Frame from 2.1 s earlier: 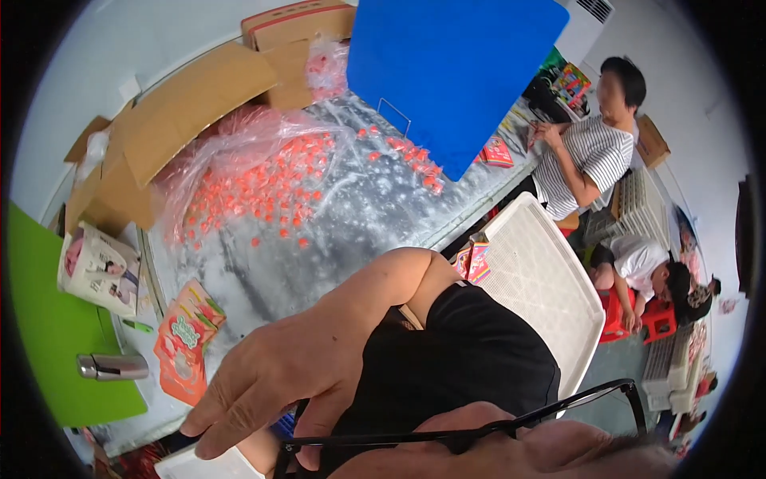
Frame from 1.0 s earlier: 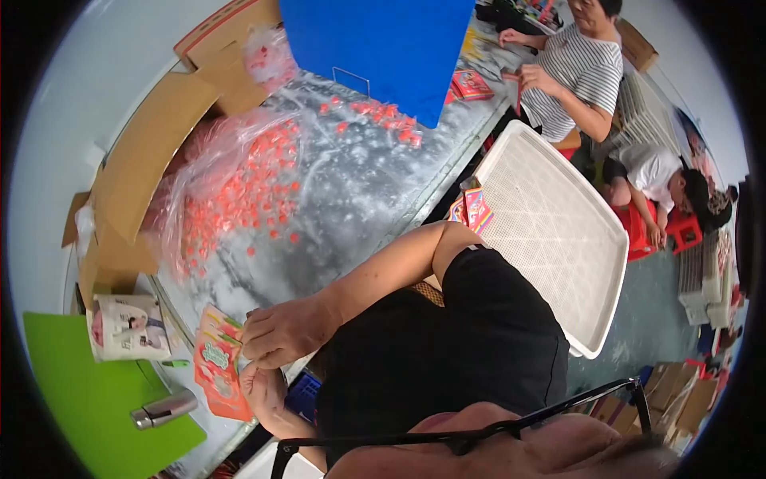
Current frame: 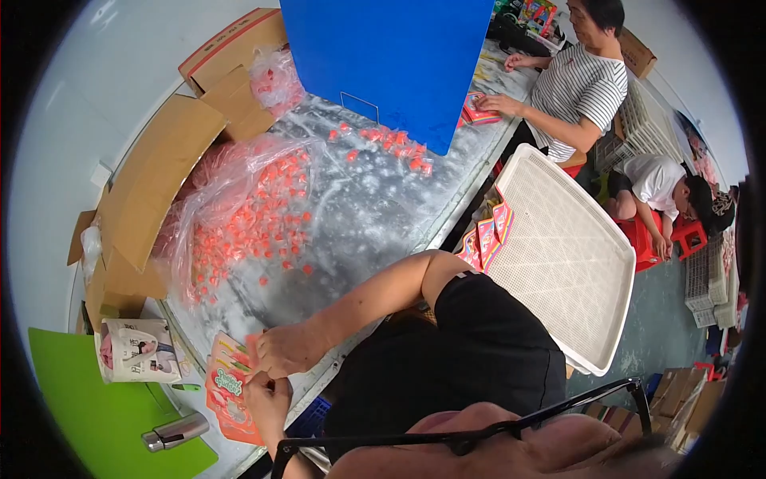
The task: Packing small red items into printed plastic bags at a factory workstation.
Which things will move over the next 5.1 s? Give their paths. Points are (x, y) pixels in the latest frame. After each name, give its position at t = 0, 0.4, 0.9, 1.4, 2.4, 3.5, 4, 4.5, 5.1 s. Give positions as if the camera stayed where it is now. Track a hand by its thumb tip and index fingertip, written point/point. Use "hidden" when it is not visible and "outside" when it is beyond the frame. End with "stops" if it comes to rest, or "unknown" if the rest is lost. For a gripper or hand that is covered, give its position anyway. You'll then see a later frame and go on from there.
red printed plastic pouch: (256, 354) (279, 389) (256, 325) (265, 344) (279, 383) (279, 393) (279, 364) (303, 399) (296, 383)
left hand: (276, 376)/(275, 380) (275, 384)/(277, 381) (270, 368)/(261, 368) (267, 380)/(266, 377) (276, 387)/(277, 380) (279, 388)/(280, 386) (271, 375)/(267, 378) (322, 405)/(302, 347) (309, 392)/(278, 368)
right hand: (283, 376)/(280, 372) (285, 383)/(274, 379) (272, 365)/(266, 361) (279, 390)/(274, 381) (288, 391)/(284, 382) (289, 386)/(287, 381) (314, 391)/(298, 391) (316, 403)/(322, 396) (264, 277)/(252, 259)

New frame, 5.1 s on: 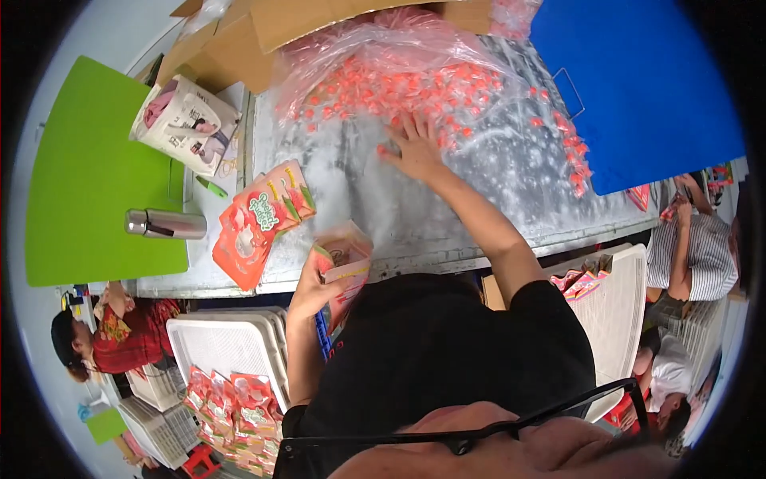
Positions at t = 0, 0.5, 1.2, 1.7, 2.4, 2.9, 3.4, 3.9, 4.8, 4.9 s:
red printed plastic pouch: (343, 266) (340, 270) (328, 274) (326, 272) (312, 272) (314, 271) (331, 247) (355, 234) (339, 232) (338, 237)
handful of wrapped red candies: hidden (396, 202) (396, 202) (392, 205) (385, 209) (383, 214) (386, 214) (351, 210) hidden hidden
handful of wrapped red candies: hidden hidden hidden hidden hidden hidden hidden hidden (369, 110) (376, 137)
left hand: (349, 283)/(337, 238) (344, 287)/(331, 243) (333, 288)/(317, 249) (332, 288)/(316, 249) (322, 290)/(301, 252) (322, 288)/(301, 250) (343, 264)/(320, 234) (366, 249)/(336, 216) (354, 252)/(325, 220) (351, 254)/(325, 224)
right hand: (384, 147)/(387, 123) (420, 152)/(410, 134) (415, 176)/(407, 151) (412, 189)/(403, 160) (400, 224)/(391, 186) (382, 242)/(382, 191) (381, 222)/(378, 211) (357, 194)/(351, 195) (348, 138)/(352, 109) (359, 154)/(356, 128)

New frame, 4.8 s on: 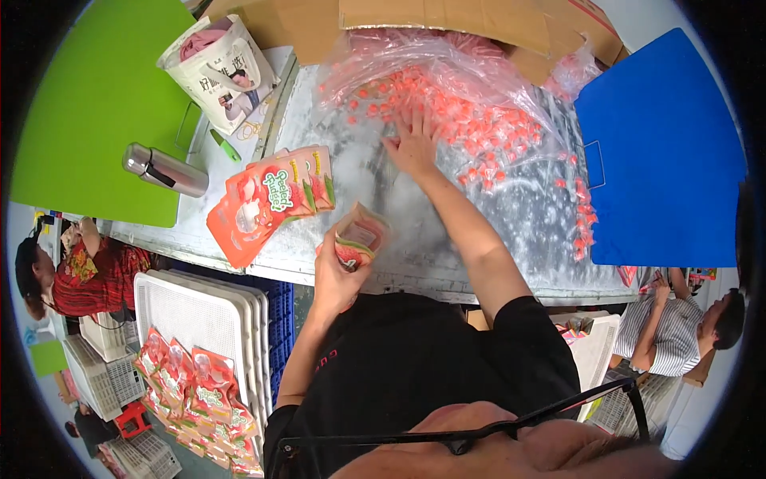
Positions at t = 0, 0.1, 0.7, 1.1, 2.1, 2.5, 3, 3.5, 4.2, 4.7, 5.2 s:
red printed plastic pouch: (358, 237) (355, 241) (341, 245) (341, 244) (363, 240) (385, 237) (365, 238) (349, 237) (332, 240) (338, 245) (352, 242)
handful of wrapped red candies: (410, 122) (408, 150) (413, 190) (409, 196) (396, 226) (393, 220) hidden hidden hidden hidden hidden
handful of wrapped red candies: hidden hidden hidden hidden hidden hidden (476, 170) (426, 212) (422, 217) (392, 234) (341, 256)
left hand: (368, 260)/(347, 221) (364, 262)/(345, 225) (355, 261)/(330, 233) (354, 260)/(331, 232) (377, 256)/(363, 217) (398, 257)/(380, 214) (383, 256)/(358, 220) (363, 254)/(340, 221) (351, 254)/(321, 223) (356, 258)/(323, 225) (370, 257)/(337, 220)
right hand: (380, 143)/(393, 115) (385, 162)/(390, 135) (451, 174)/(450, 153) (401, 217)/(407, 172) (409, 228)/(403, 220) (395, 198)/(382, 203) (459, 169)/(466, 153) (478, 188)/(477, 169) (454, 185)/(449, 168) (392, 242)/(385, 228) (419, 226)/(415, 217)

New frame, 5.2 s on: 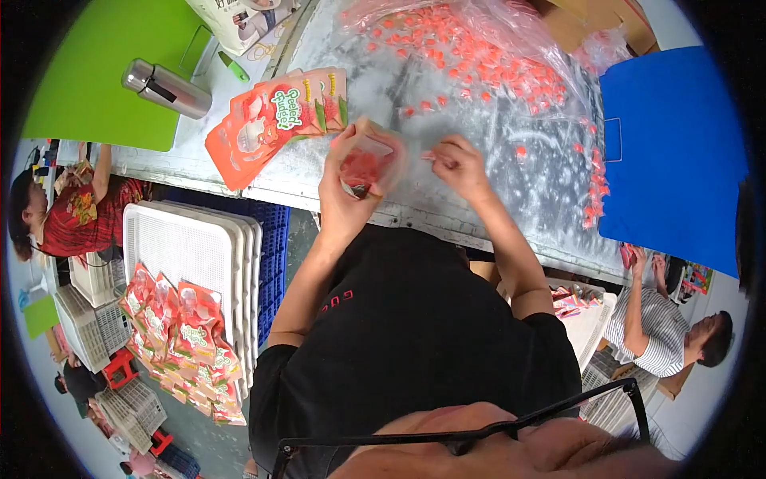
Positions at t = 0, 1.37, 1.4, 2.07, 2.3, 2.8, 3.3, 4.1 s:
red printed plastic pouch: (366, 163) (397, 166) (394, 170) (381, 175) (385, 178) (400, 178) (389, 184) (384, 172)
left hand: (383, 183)/(353, 137) (399, 196)/(365, 120) (392, 199)/(357, 113) (373, 195)/(369, 188) (380, 185)/(375, 172) (359, 158)/(360, 145) (352, 156)/(356, 151) (380, 181)/(382, 171)
right hand: (437, 160)/(434, 150) (414, 196)/(416, 195) (416, 201)/(419, 201) (396, 210)/(397, 204) (399, 192)/(403, 189) (409, 152)/(419, 122) (399, 160)/(401, 153) (403, 145)/(396, 139)

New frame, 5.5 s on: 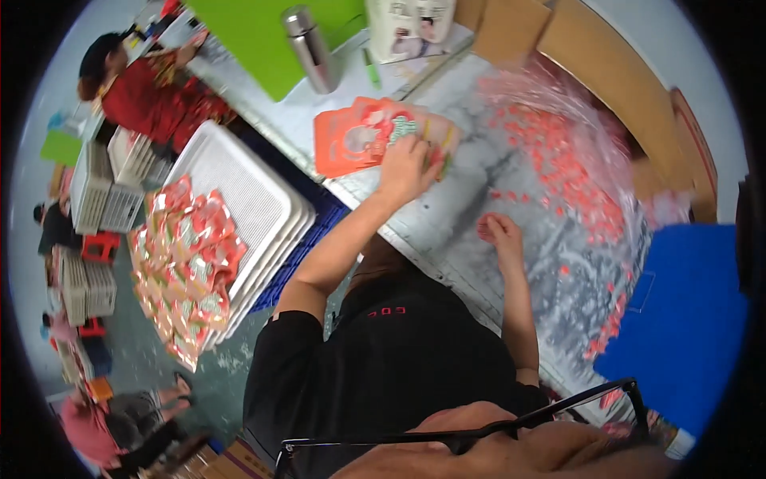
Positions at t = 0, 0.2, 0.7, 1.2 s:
red printed plastic pouch: (376, 135) (378, 136) (378, 130) (422, 183)
left hand: (434, 162)/(424, 150) (438, 157)/(423, 143) (424, 148)/(416, 141) (450, 203)/(438, 200)
right hand: (490, 219)/(484, 215) (489, 227)/(483, 224) (484, 226)/(478, 223) (453, 220)/(458, 203)

